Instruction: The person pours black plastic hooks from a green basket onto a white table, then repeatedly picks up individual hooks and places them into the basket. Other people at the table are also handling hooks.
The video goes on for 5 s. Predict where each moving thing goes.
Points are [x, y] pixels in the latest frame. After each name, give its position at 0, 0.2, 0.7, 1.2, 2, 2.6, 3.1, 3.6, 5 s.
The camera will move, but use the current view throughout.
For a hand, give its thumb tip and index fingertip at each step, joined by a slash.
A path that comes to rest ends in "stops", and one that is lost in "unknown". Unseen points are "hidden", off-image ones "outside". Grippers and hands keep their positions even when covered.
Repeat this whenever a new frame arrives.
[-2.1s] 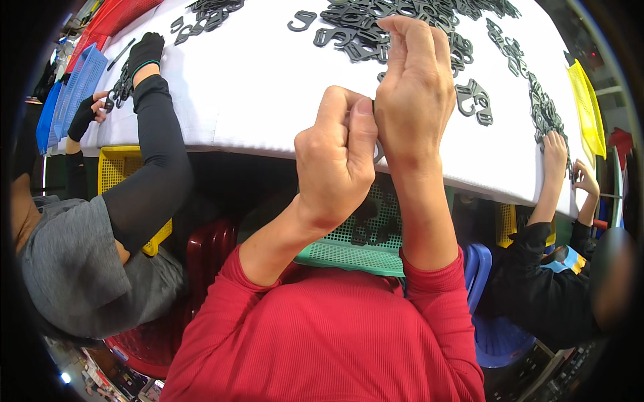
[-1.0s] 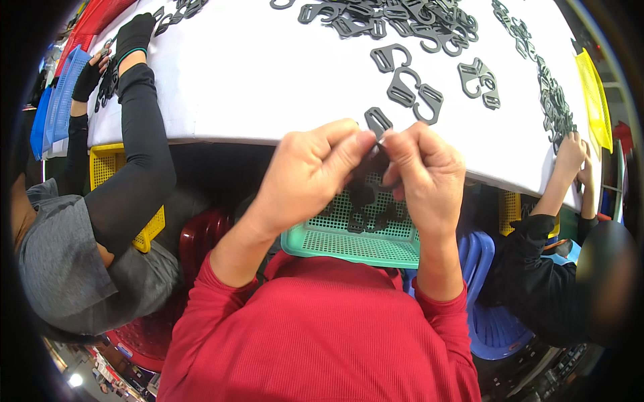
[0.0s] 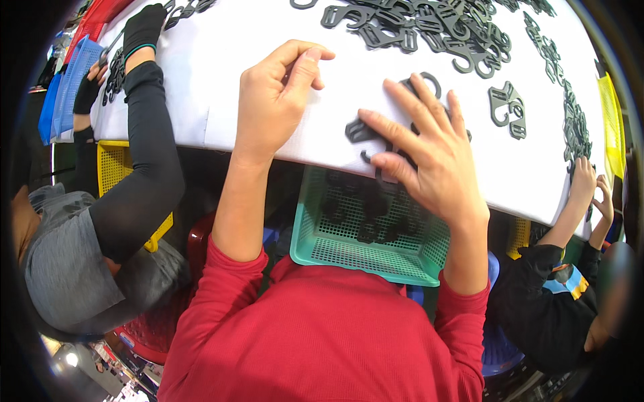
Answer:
black plastic hook: [421, 85] [407, 157] hidden hidden hidden hidden hidden hidden hidden
black plastic hook: hidden hidden hidden hidden [377, 127] [378, 129] [392, 141] stops
black plastic hook: hidden hidden hidden hidden [398, 96] [398, 96] [401, 92] [366, 93] hidden
left hand: [314, 54]/[327, 59] [309, 59]/[323, 63] [412, 52]/[428, 27] [367, 130]/[386, 109] [290, 109]/[294, 95] [284, 96]/[290, 80] [283, 98]/[288, 83] [286, 98]/[291, 82] [443, 115]/[448, 77]
right hand: [369, 164]/[365, 115] [376, 243]/[369, 202] [496, 34]/[495, 20] [464, 91]/[448, 71] [385, 163]/[393, 143] [393, 124]/[396, 119] [404, 118]/[408, 109] [428, 126]/[429, 107] [477, 147]/[498, 131]

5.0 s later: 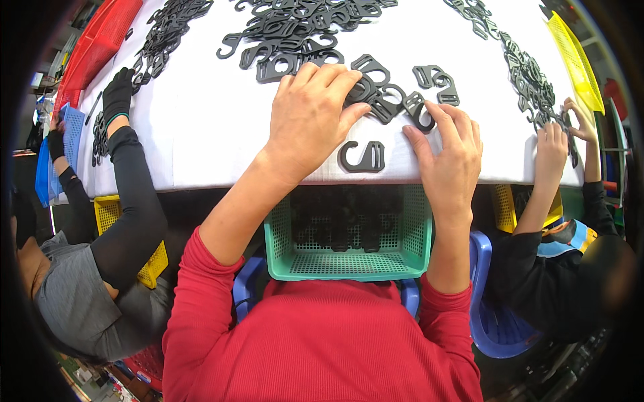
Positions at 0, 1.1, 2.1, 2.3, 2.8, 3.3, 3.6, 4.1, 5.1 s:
black plastic hook: hidden [355, 91] [322, 72] [314, 61] [284, 90] [281, 118] [281, 118] [281, 118] [315, 119]
black plastic hook: hidden hidden [328, 97] [318, 90] [319, 102] [302, 141] [304, 140] [304, 140] [328, 140]
black plastic hook: [447, 90] [457, 117] [457, 120] [457, 120] [457, 120] [457, 120] hidden hidden hidden
black plastic hook: [418, 111] [422, 134] [422, 134] [422, 134] [422, 134] [422, 134] [422, 134] [422, 134] [407, 150]
black plastic hook: hidden hidden hidden hidden hidden [357, 70] [381, 60] [389, 58] [369, 63]
black plastic hook: hidden hidden hidden hidden hidden [378, 107] [378, 107] [393, 106] [383, 118]
left hand: [363, 110]/[357, 74] [348, 119]/[347, 77] [300, 78]/[311, 73] [298, 77]/[300, 77] [268, 93]/[271, 98] [253, 114]/[247, 106] [263, 104]/[263, 94] [257, 112]/[260, 105] [329, 154]/[310, 101]
right hand: [412, 129]/[428, 106] [470, 127]/[474, 122] [337, 91]/[346, 61] [333, 80]/[348, 51] [333, 93]/[337, 72] [334, 138]/[324, 130] [394, 69]/[392, 58] [408, 102]/[407, 87] [366, 98]/[367, 65]

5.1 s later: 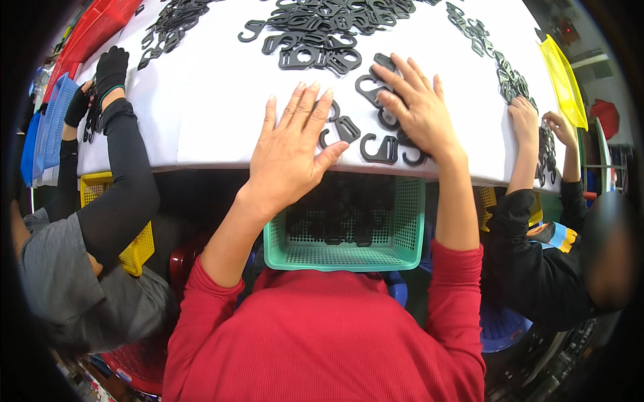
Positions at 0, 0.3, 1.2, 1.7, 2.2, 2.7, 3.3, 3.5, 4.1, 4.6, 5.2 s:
black plastic hook: [383, 66] [358, 134] hidden hidden hidden hidden hidden hidden hidden hidden hidden
black plastic hook: hidden hidden hidden [285, 101] [272, 98] stops
black plastic hook: hidden hidden hidden [339, 110] [346, 102] [315, 125] stops
black plastic hook: hidden hidden hidden hidden hidden [355, 104] [349, 119] stops
black plastic hook: hidden hidden hidden [367, 101] [394, 123] [394, 129] stops
black plastic hook: hidden hidden hidden [331, 78] [331, 78] [331, 78] [318, 84] hidden hidden hidden hidden
left hand: [340, 145]/[327, 94] [343, 210]/[349, 154] [371, 77]/[374, 55] [275, 84]/[275, 70] [342, 130]/[344, 102] [265, 74]/[271, 57] [308, 72]/[317, 63] [356, 79]/[354, 57] [330, 95]/[338, 75] [376, 58]/[377, 43] [379, 69]/[381, 47]
right hand: [376, 98]/[378, 68] [353, 188]/[355, 149] [363, 112]/[388, 65] [382, 126]/[390, 102] [403, 137]/[409, 121] [369, 109]/[369, 100] [375, 89]/[382, 71] [388, 82]/[394, 73] [374, 70]/[384, 56] [437, 43]/[438, 44] [409, 106]/[417, 99]

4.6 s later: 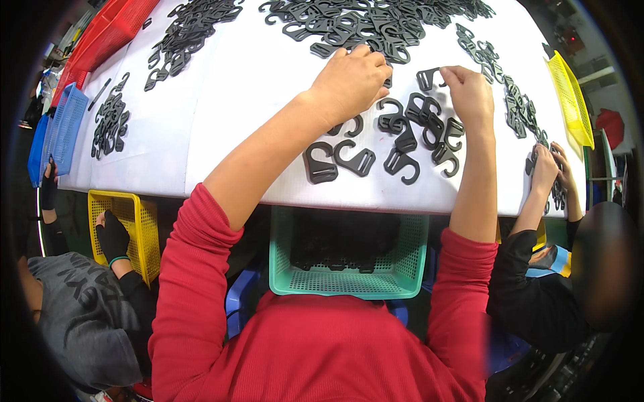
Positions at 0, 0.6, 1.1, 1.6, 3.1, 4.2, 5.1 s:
black plastic hook: hidden hidden [403, 140] [403, 140] [376, 132] [386, 129] hidden
left hand: [381, 88]/[382, 72] [384, 103]/[387, 80] [375, 88]/[366, 91] [362, 78]/[357, 70] [384, 111]/[403, 78] [273, 62]/[279, 54] [357, 213]/[362, 191]
right hand: [443, 71]/[444, 71] [413, 143]/[422, 134] [429, 132]/[444, 114] [452, 135]/[457, 117] [446, 128]/[449, 114] [434, 91]/[430, 72] [367, 203]/[363, 177]

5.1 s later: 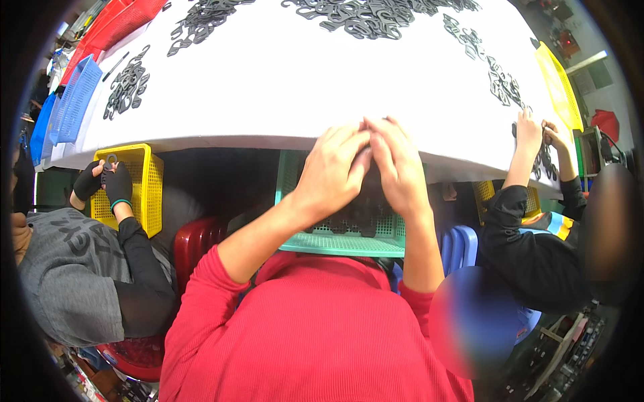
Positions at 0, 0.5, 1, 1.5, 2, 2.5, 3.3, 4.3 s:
left hand: [362, 151]/[366, 132] [305, 12]/[292, 3] [348, 42]/[344, 28] [351, 121]/[354, 99] [343, 135]/[342, 114] [349, 131]/[350, 100] [335, 100]/[338, 77] [338, 78]/[326, 75]
right hand: [371, 139]/[366, 120] [416, 30]/[423, 23] [352, 38]/[355, 26] [390, 119]/[389, 93] [392, 133]/[392, 109] [368, 144]/[365, 116] [384, 110]/[383, 91] [394, 98]/[396, 77]

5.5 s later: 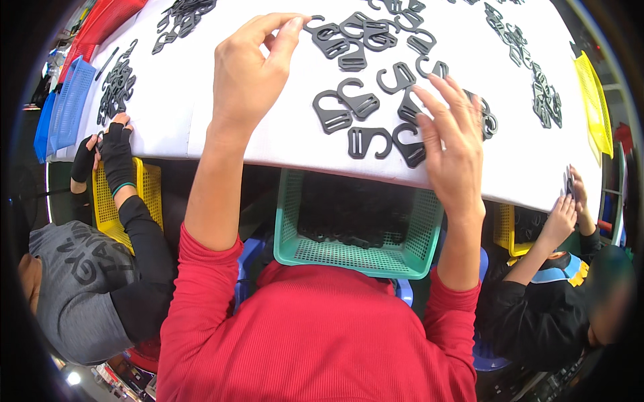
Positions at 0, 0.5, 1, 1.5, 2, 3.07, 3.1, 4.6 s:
black plastic hook: [368, 143] [357, 152] hidden hidden hidden hidden hidden hidden
black plastic hook: hidden [450, 129] [450, 129] [432, 126] [423, 144] stops
black plastic hook: [433, 68] [433, 68] [433, 68] [434, 80] [385, 123] stops
black plastic hook: hidden hidden hidden hidden [422, 44] [406, 89] stops
black plastic hook: hidden hidden hidden hidden hidden [366, 28] [367, 28] [331, 43]
left hand: [297, 27]/[303, 20] [298, 64]/[305, 56] [365, 118]/[380, 106] [422, 88]/[429, 68] [370, 63]/[372, 39] [366, 39]/[359, 20] [367, 42]/[360, 21] [329, 42]/[330, 32]
right hand: [420, 116]/[419, 90] [340, 122]/[362, 81] [346, 224]/[348, 192] [433, 144]/[436, 130] [426, 66]/[430, 53] [405, 48]/[400, 35] [404, 47]/[398, 36] [444, 18]/[438, 11]

